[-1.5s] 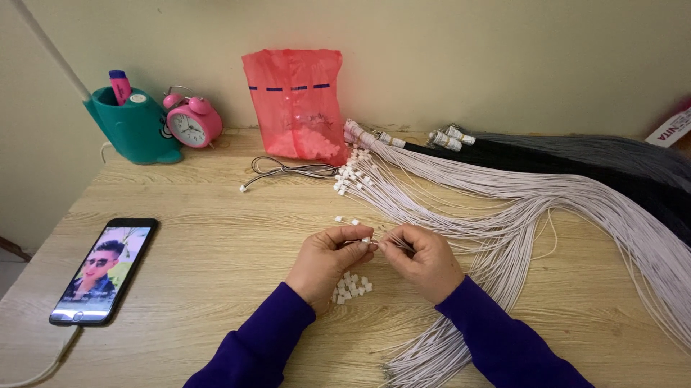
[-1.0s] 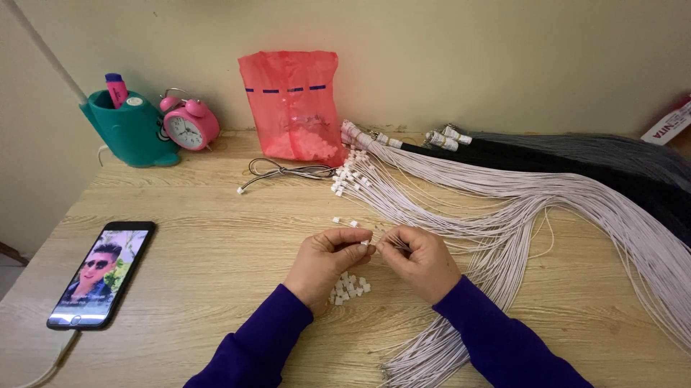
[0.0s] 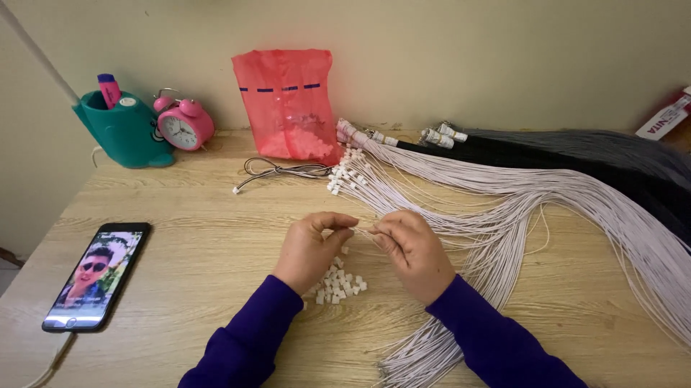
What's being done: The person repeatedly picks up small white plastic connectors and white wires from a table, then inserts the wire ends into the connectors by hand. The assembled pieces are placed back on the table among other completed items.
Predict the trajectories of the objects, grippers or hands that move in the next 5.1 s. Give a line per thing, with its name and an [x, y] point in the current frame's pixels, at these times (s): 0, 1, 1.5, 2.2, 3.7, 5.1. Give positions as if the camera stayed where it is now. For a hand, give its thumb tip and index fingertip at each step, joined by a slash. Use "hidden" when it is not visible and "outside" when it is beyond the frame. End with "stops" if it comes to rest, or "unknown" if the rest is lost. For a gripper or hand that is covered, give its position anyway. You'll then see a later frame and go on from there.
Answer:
small bunch of white wires: [376, 231] [376, 239] [373, 240] [380, 240] [384, 243] [375, 237]
left hand: [351, 234]/[355, 223] [366, 295]/[365, 284] [357, 243]/[363, 231] [362, 238]/[364, 227] [362, 240]/[368, 230] [363, 279]/[362, 277]
right hand: [376, 231]/[373, 231] [373, 241]/[367, 241] [373, 243]/[371, 247] [376, 239]/[373, 242] [374, 245]/[375, 248] [373, 236]/[371, 241]

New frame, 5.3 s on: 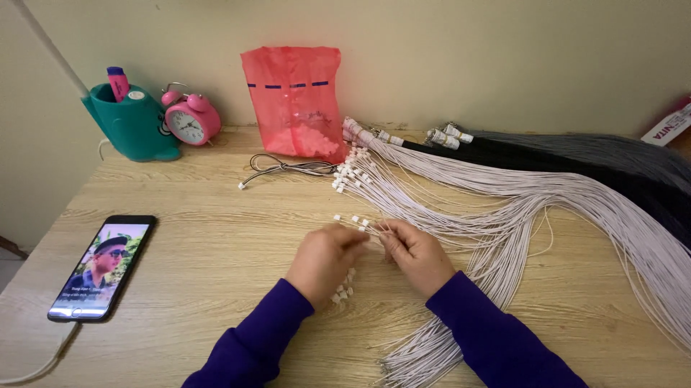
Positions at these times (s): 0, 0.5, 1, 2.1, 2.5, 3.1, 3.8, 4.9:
small white plastic connector: hidden [353, 231] [362, 234] [367, 237] [372, 235] [358, 232] [364, 229] hidden
left hand: [366, 245]/[367, 236] [350, 220]/[357, 224] [362, 237]/[368, 227] [364, 238]/[368, 231] [369, 238]/[372, 231] [342, 239]/[343, 229] [349, 252]/[348, 250] [352, 232]/[360, 226]
right hand: [385, 236]/[377, 231] [377, 236]/[372, 237] [382, 235]/[379, 242] [377, 243]/[380, 246] [380, 238]/[377, 240] [372, 243]/[373, 239] [376, 239]/[370, 239] [378, 237]/[376, 238]

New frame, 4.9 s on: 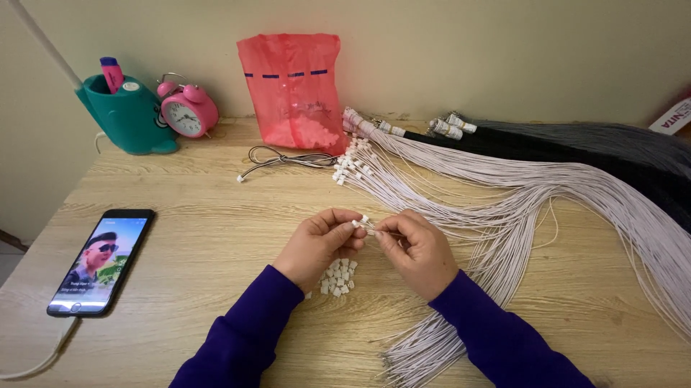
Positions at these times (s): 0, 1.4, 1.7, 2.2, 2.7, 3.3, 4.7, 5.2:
small bunch of white wires: [383, 232] [384, 236] [384, 236] [386, 235] [385, 236] [386, 238] [396, 193] hidden
small white plastic connector: [356, 224] [363, 231] [364, 232] [361, 230] [362, 232] [369, 236] hidden hidden
left hand: [352, 225]/[361, 218] [360, 231]/[367, 223] [360, 232]/[367, 224] [357, 231]/[363, 222] [358, 233]/[366, 224] [366, 236]/[371, 227] [368, 298]/[364, 252] [361, 271]/[357, 240]
right hand: [379, 230]/[377, 231] [380, 237]/[384, 242] [381, 237]/[382, 242] [382, 236]/[383, 240] [380, 237]/[383, 241] [382, 236]/[381, 242] [389, 196]/[396, 192] [414, 339]/[423, 327]

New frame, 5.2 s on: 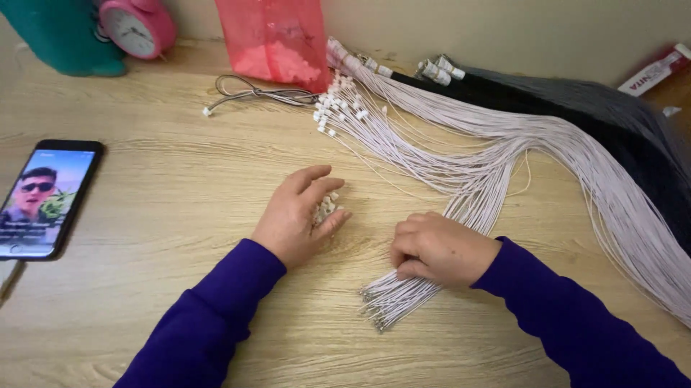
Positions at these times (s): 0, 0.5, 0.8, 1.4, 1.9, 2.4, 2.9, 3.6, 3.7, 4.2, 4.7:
small bunch of white wires: [397, 275] [397, 201] [383, 190] [363, 166] [379, 166] [381, 166] [382, 165] [383, 168] [384, 169] [383, 168] [375, 159]
left hand: [345, 213]/[342, 182] [325, 167]/[345, 153] [334, 133]/[364, 124] [347, 164]/[345, 158] [344, 173]/[343, 166] [336, 196]/[329, 193] [344, 160]/[344, 149] [346, 165]/[351, 157] [346, 166]/[352, 158] [354, 170]/[356, 162] [350, 165]/[352, 155]
right hand: [394, 278]/[403, 266] [402, 201]/[394, 204] [386, 197]/[388, 206] [365, 171]/[365, 181] [368, 172]/[370, 174] [370, 172]/[370, 172] [371, 171]/[371, 171] [373, 170]/[374, 178] [372, 171]/[374, 178] [369, 171]/[375, 177] [373, 161]/[371, 170]

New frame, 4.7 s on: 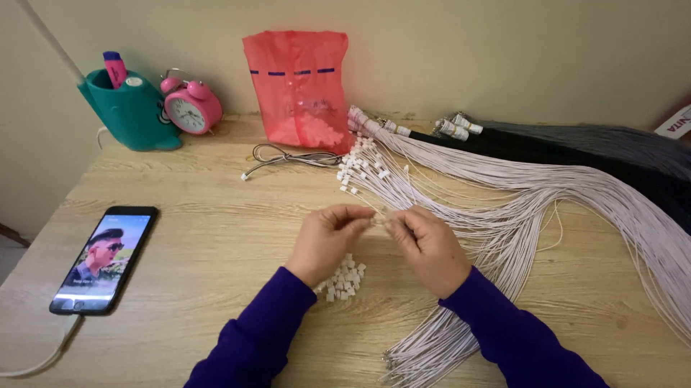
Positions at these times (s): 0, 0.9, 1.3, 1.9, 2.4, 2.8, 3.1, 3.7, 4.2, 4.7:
small white plastic connector: hidden hidden hidden hidden hidden [358, 224] [368, 225] [369, 227] [369, 229] [374, 231]
left hand: [369, 223]/[371, 213] [362, 266]/[357, 263] [364, 250]/[360, 247] [367, 231]/[368, 227] [371, 224]/[370, 225] [355, 210]/[364, 219] [367, 226]/[372, 220] [365, 229]/[373, 220] [367, 229]/[375, 222] [371, 231]/[374, 225]
right hand: [389, 222]/[388, 229] [389, 225]/[383, 227] [389, 230]/[387, 235] [386, 233]/[385, 236] [386, 229]/[385, 230] [388, 233]/[389, 229] [388, 232]/[387, 228] [386, 237]/[388, 233] stops

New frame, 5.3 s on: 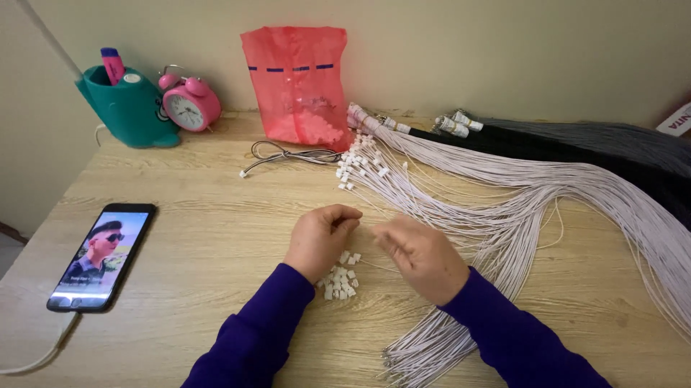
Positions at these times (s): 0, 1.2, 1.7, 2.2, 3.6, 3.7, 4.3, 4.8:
small bunch of white wires: [382, 236] [388, 225] [398, 220] [395, 227] [393, 231] [393, 232] [372, 242] [395, 215]
small white plastic connector: hidden hidden [368, 220] [370, 225] [374, 229] [375, 231] [361, 239] [390, 211]
left hand: [353, 221]/[358, 215] [372, 227]/[370, 219] [365, 223]/[369, 212] [366, 225]/[372, 216] [369, 230]/[374, 222] [371, 231]/[376, 222] [343, 220]/[353, 212] [352, 254]/[343, 246]
right hand: [379, 238]/[368, 241] [387, 229]/[383, 232] [389, 225]/[388, 224] [384, 230]/[386, 229] [383, 233]/[383, 236] [385, 232]/[384, 238] [371, 252]/[368, 251] [398, 220]/[396, 222]

